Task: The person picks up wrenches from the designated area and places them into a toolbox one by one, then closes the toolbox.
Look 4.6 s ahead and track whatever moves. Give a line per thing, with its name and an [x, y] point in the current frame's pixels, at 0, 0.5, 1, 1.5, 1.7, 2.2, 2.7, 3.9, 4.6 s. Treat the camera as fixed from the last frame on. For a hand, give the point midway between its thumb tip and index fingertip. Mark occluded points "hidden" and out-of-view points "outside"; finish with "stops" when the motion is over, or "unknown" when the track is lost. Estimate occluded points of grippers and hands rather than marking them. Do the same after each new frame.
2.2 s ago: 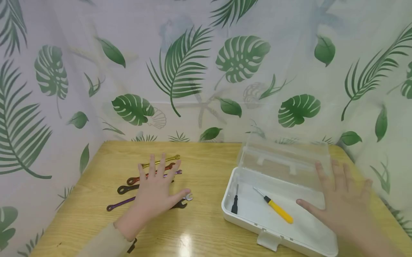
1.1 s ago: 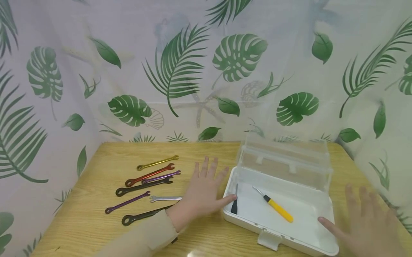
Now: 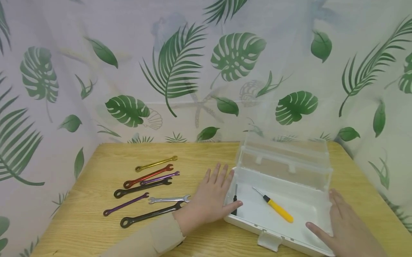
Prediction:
white toolbox with clear lid: [281, 196] [274, 192] [264, 190] [256, 187] [252, 186] [248, 187] stops
right hand: [316, 211] [308, 201] [298, 193] [290, 186] [287, 184] [283, 182] [284, 188] stops

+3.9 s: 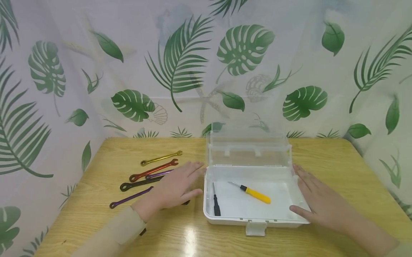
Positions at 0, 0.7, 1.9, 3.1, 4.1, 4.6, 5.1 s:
gold wrench: [162, 158] [162, 158] [162, 158] [165, 152] [166, 161] [165, 154] [171, 145]
left hand: [211, 174] [192, 155] [173, 148] [172, 156] [173, 159] [174, 154] [179, 145]

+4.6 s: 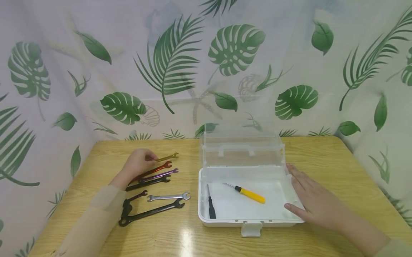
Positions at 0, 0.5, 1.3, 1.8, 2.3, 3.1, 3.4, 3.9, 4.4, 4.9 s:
gold wrench: [158, 160] [164, 150] [208, 161] [229, 166] [241, 173] [239, 178] stops
left hand: [167, 158] [172, 149] [210, 157] [228, 162] [239, 169] [239, 173] [238, 172] [230, 165] [215, 159] [195, 158]

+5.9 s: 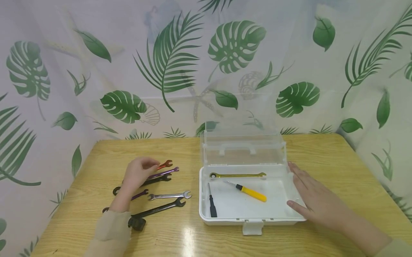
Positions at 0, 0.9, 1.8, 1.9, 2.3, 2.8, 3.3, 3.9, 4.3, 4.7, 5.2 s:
red wrench: [150, 171] [150, 171] [150, 171] [150, 171] [150, 172] [150, 172] [152, 169] [161, 166] [169, 166] [178, 166] [196, 165]
left hand: [169, 161] [162, 164] [164, 167] [164, 167] [165, 168] [164, 168] [166, 165] [173, 162] [180, 162] [187, 162] [202, 162]

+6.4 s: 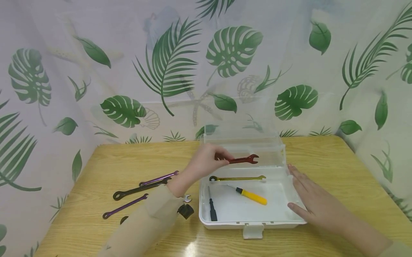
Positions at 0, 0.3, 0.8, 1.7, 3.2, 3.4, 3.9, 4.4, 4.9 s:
red wrench: [231, 161] [239, 163] [242, 167] [239, 172] stops
left hand: [235, 158] [243, 159] [246, 165] [242, 164] [204, 159] [197, 159] [184, 161] [171, 164] [164, 167]

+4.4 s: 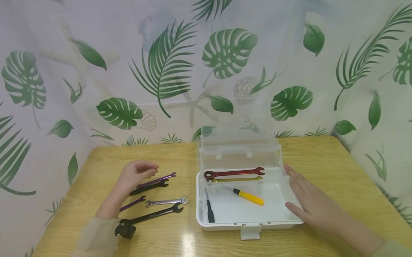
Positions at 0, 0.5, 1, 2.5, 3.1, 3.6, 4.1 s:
small shiny purple wrench: [156, 180] [156, 180] [156, 180] [153, 178] [153, 177] [156, 172] [161, 166]
left hand: [168, 165] [161, 168] [163, 174] [164, 177] [164, 176] [167, 171] [171, 165]

